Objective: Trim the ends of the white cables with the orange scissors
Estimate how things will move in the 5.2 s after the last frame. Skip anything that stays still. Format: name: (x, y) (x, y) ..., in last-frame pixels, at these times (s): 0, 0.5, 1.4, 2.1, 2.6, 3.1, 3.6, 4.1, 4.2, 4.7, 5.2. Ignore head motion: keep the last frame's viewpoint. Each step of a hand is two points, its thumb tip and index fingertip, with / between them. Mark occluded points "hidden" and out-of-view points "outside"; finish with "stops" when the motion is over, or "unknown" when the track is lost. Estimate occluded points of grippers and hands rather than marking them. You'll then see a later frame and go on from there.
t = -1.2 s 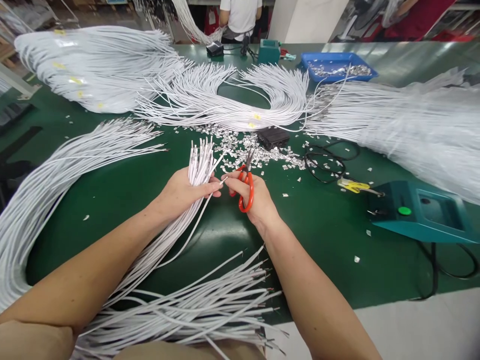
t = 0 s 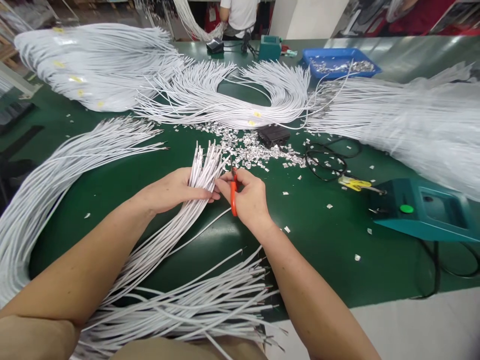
orange-handled scissors: (233, 190) (234, 189) (238, 186) (242, 183) (234, 189) (232, 190) (232, 189) (243, 181) stops
left hand: (216, 195)/(223, 187) (218, 194)/(218, 184) (218, 184)/(214, 179) (224, 187)/(217, 180) (219, 183)/(212, 176) (216, 183)/(212, 177) (218, 181)/(210, 174) (221, 187)/(213, 181) (221, 187)/(213, 181) (224, 191)/(216, 186) (222, 184)/(212, 176)
right hand: (216, 182)/(220, 184) (215, 189)/(217, 188) (213, 183)/(219, 188) (222, 173)/(223, 180) (223, 188)/(231, 191) (225, 189)/(233, 194) (224, 189)/(232, 195) (223, 178)/(223, 178) (223, 179)/(224, 178) (223, 177)/(224, 179) (219, 174)/(218, 179)

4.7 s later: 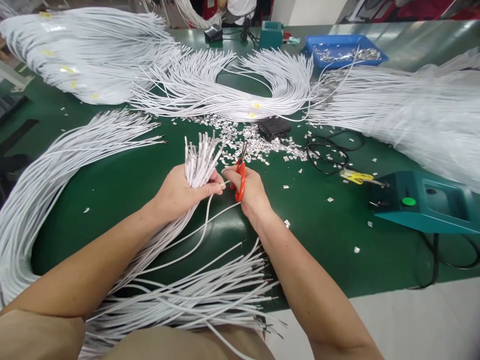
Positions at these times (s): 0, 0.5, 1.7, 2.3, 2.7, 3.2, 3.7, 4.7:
orange-handled scissors: (241, 174) (243, 176) (236, 180) (233, 180) (244, 178) (246, 173) (252, 169) (233, 182)
left hand: (224, 184)/(216, 179) (222, 177)/(213, 170) (219, 176)/(211, 164) (218, 173)/(209, 165) (219, 174)/(209, 166) (220, 177)/(214, 171) (222, 173)/(213, 165) (217, 176)/(211, 166)
right hand: (224, 171)/(225, 172) (220, 167)/(218, 172) (228, 177)/(233, 180) (230, 177)/(236, 184) (231, 173)/(233, 178) (225, 168)/(226, 172) (236, 155)/(232, 169) (220, 175)/(219, 181)

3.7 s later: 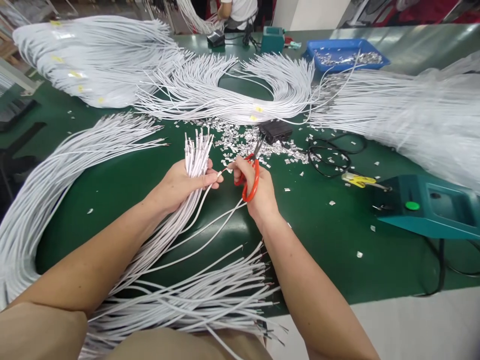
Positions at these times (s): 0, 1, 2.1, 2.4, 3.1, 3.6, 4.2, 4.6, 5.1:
orange-handled scissors: (251, 172) (232, 185) (230, 185) (244, 179) (243, 177) (247, 174) (243, 176) (241, 180) (231, 185)
right hand: (235, 157)/(232, 171) (220, 178)/(218, 183) (226, 182)/(232, 188) (225, 173)/(225, 178) (219, 174)/(218, 174) (230, 163)/(227, 164) (220, 164)/(223, 173) (224, 173)/(226, 178) (229, 182)/(233, 189)

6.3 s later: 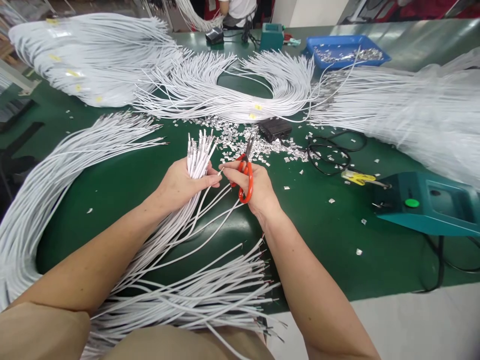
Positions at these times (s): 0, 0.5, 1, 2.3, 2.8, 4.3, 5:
orange-handled scissors: (246, 174) (244, 176) (247, 172) (228, 187) (224, 188) (247, 174) (242, 176)
left hand: (223, 178)/(212, 172) (220, 180)/(209, 171) (218, 185)/(214, 171) (211, 180)/(204, 165) (214, 181)/(204, 167) (217, 180)/(215, 174) (217, 180)/(208, 174)
right hand: (223, 168)/(221, 166) (222, 166)/(220, 171) (235, 162)/(232, 167) (217, 185)/(224, 191) (216, 187)/(226, 196) (229, 162)/(225, 162) (220, 168)/(220, 169)

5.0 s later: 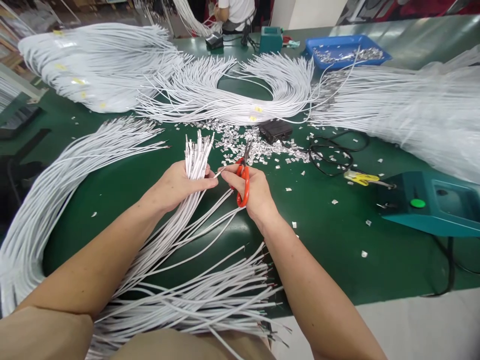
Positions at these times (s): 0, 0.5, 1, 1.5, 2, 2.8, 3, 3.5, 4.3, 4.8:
orange-handled scissors: (243, 178) (243, 178) (243, 177) (244, 178) (228, 184) (231, 184) (231, 185) (241, 180) (254, 172) (246, 175)
left hand: (218, 182)/(209, 176) (223, 185)/(218, 162) (225, 187)/(223, 167) (220, 184)/(220, 164) (217, 179)/(215, 160) (217, 179)/(210, 173) (216, 179)/(210, 173) (218, 177)/(211, 172) (222, 181)/(223, 171) (222, 184)/(217, 176)
right hand: (221, 171)/(221, 171) (220, 171)/(222, 171) (221, 171)/(223, 172) (223, 172)/(222, 173) (224, 181)/(230, 191) (221, 182)/(231, 190) (223, 185)/(232, 192) (224, 175)/(226, 180) (237, 162)/(236, 164) (225, 167)/(225, 164)

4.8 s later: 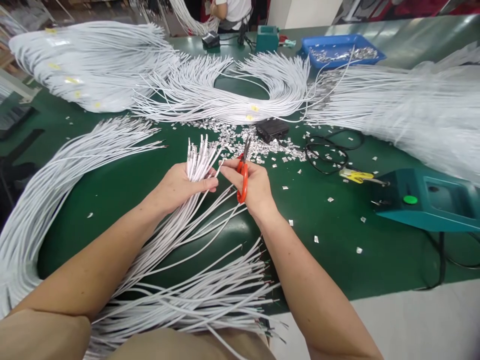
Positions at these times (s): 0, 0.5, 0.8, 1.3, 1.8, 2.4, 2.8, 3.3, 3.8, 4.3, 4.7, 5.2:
orange-handled scissors: (243, 174) (241, 176) (230, 186) (228, 185) (236, 183) (241, 176) (240, 177) (244, 175) (236, 180) (228, 187) (226, 187) (240, 178)
left hand: (219, 183)/(214, 175) (218, 181)/(209, 171) (215, 176)/(207, 169) (216, 180)/(206, 170) (217, 176)/(207, 169) (221, 180)/(211, 173) (217, 180)/(207, 171) (215, 183)/(213, 174) (215, 184)/(209, 173) (214, 181)/(205, 169) (212, 182)/(204, 171) (215, 181)/(206, 172)
right hand: (221, 166)/(221, 164) (217, 169)/(215, 173) (224, 184)/(229, 191) (223, 183)/(230, 190) (220, 179)/(226, 182) (219, 171)/(217, 171) (218, 170)/(218, 171) (229, 166)/(224, 166) (213, 178)/(214, 177) (220, 185)/(228, 193) (218, 185)/(228, 193) (219, 173)/(219, 174)

